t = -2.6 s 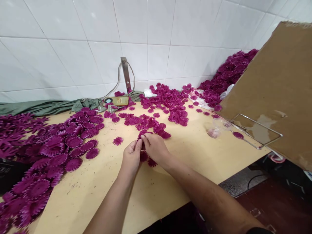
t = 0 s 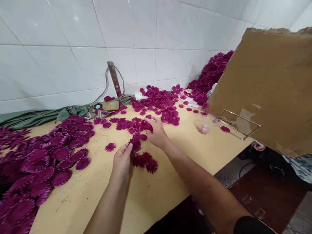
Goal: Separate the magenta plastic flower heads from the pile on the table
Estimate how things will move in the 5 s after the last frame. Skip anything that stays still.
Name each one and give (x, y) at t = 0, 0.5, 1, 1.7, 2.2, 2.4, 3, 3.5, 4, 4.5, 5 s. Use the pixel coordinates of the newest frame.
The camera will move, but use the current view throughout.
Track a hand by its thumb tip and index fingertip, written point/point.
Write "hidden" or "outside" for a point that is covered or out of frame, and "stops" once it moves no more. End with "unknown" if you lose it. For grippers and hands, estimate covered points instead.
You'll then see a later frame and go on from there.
stack of magenta flower heads: (135, 144) (134, 141) (128, 141) (133, 140) (132, 143) (129, 143) (133, 141) (134, 143) (135, 144) (130, 146) (138, 148)
left hand: (135, 143)/(133, 144) (141, 143)/(138, 144) (133, 141)/(131, 146) (138, 144)/(138, 145) (135, 146)/(134, 148) (131, 146)/(130, 151) (134, 140)/(133, 151) (138, 142)/(135, 143) (139, 142)/(136, 147) (136, 141)/(133, 152) (141, 144)/(139, 146)
right hand: (147, 132)/(144, 121) (136, 135)/(136, 143) (145, 126)/(145, 117) (137, 134)/(135, 140) (127, 150)/(130, 144) (129, 147)/(127, 142) (136, 135)/(136, 137) (152, 122)/(153, 114) (146, 124)/(145, 128) (130, 151)/(131, 149) (155, 122)/(153, 118)

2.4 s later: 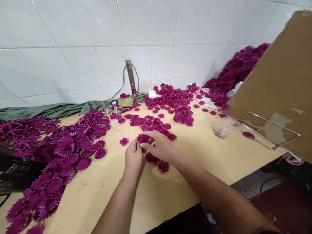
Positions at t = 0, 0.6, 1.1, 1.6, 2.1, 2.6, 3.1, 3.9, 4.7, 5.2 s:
stack of magenta flower heads: (142, 139) (146, 138) (148, 140) (149, 141) (144, 143) (151, 146) (149, 145) (139, 144) (136, 143) (136, 142)
left hand: (145, 143)/(143, 147) (148, 137)/(146, 148) (152, 140)/(148, 140) (153, 140)/(149, 144) (150, 138)/(146, 149) (155, 142)/(152, 144) (150, 139)/(143, 151) (138, 138)/(139, 143) (135, 138)/(136, 141) (135, 139)/(136, 141)
right hand: (142, 144)/(141, 138) (149, 132)/(149, 135) (165, 121)/(167, 113) (159, 122)/(158, 126) (144, 147)/(144, 145) (168, 121)/(167, 117) (145, 151)/(144, 146) (151, 192)/(142, 178) outside/(177, 230) (179, 200)/(174, 191)

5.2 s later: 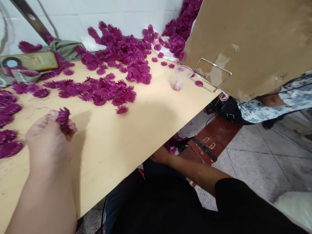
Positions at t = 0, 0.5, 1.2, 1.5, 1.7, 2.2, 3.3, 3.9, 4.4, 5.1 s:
stack of magenta flower heads: (63, 118) (85, 122) (99, 111) (92, 116) (88, 113) (93, 108) (97, 149) (115, 115) (103, 120) (127, 114)
magenta flower head: hidden hidden hidden hidden hidden hidden (17, 119) hidden hidden (84, 114)
left hand: (61, 114)/(60, 116) (82, 114)/(83, 123) (99, 116)/(101, 121) (87, 118)/(87, 124) (87, 114)/(89, 120) (90, 110)/(94, 120) (56, 115)/(51, 120) (112, 116)/(112, 112) (92, 99)/(91, 107) (97, 117)/(102, 104)
right hand: (148, 154)/(143, 150) (157, 174)/(155, 172) (101, 112)/(103, 119) (119, 88)/(116, 96) (118, 85)/(119, 73) (92, 111)/(93, 114) (91, 144)/(94, 148) (104, 103)/(116, 119) (98, 123)/(102, 127) (115, 100)/(126, 116)

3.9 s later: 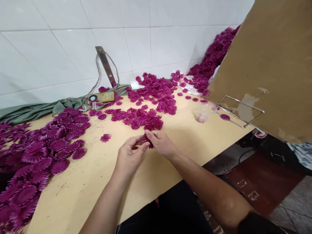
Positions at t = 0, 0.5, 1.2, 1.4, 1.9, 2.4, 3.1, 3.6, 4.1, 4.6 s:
stack of magenta flower heads: (149, 140) (141, 144) (158, 141) (154, 140) (143, 146) (156, 138) (150, 153) (157, 141) (150, 142) (159, 145)
magenta flower head: hidden hidden hidden hidden hidden hidden (121, 127) (122, 134) stops
left hand: (148, 142)/(146, 138) (137, 128)/(135, 133) (136, 140)/(141, 130) (155, 142)/(154, 135) (140, 125)/(136, 128) (135, 131)/(137, 126) (127, 124)/(126, 126) (153, 140)/(153, 136) (147, 131)/(143, 133) (136, 133)/(138, 124)
right hand: (144, 130)/(149, 143) (138, 146)/(140, 150) (151, 129)/(156, 142) (151, 128)/(152, 141) (143, 146)/(143, 147) (154, 137)/(153, 139) (143, 151)/(146, 154) (151, 132)/(153, 143) (147, 141)/(149, 146) (155, 143)/(158, 143)

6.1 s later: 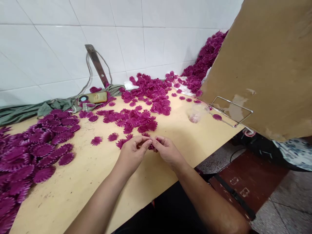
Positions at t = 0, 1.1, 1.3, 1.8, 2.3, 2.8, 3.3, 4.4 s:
stack of magenta flower heads: (151, 145) (157, 144) (159, 143) (161, 147) (143, 139) (143, 139) (145, 140) (66, 150)
left hand: (152, 142)/(153, 142) (135, 136)/(130, 130) (141, 138)/(139, 131) (129, 126)/(125, 131) (147, 142)/(142, 134) (145, 141)/(144, 145) (143, 138)/(144, 141) (67, 141)/(69, 143)
right hand: (148, 138)/(149, 145) (153, 140)/(153, 144) (153, 135)/(157, 146) (153, 139)/(156, 148) (143, 139)/(144, 140) (141, 140)/(143, 139) (143, 136)/(151, 146) (130, 136)/(132, 125)

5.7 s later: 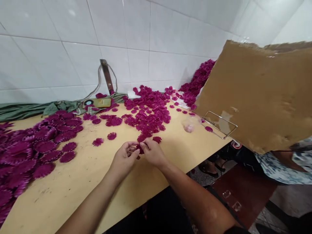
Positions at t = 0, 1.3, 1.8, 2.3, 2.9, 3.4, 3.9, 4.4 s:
left hand: (143, 149)/(138, 144) (122, 132)/(133, 122) (128, 131)/(144, 127) (130, 127)/(144, 121) (136, 127)/(144, 120) (137, 129)/(145, 121) (139, 135)/(136, 123) (123, 120)/(114, 119)
right hand: (141, 143)/(140, 148) (117, 136)/(126, 118) (139, 120)/(131, 118) (141, 121)/(136, 114) (150, 117)/(140, 114) (151, 116)/(139, 116) (149, 114)/(129, 116) (145, 127)/(124, 125)

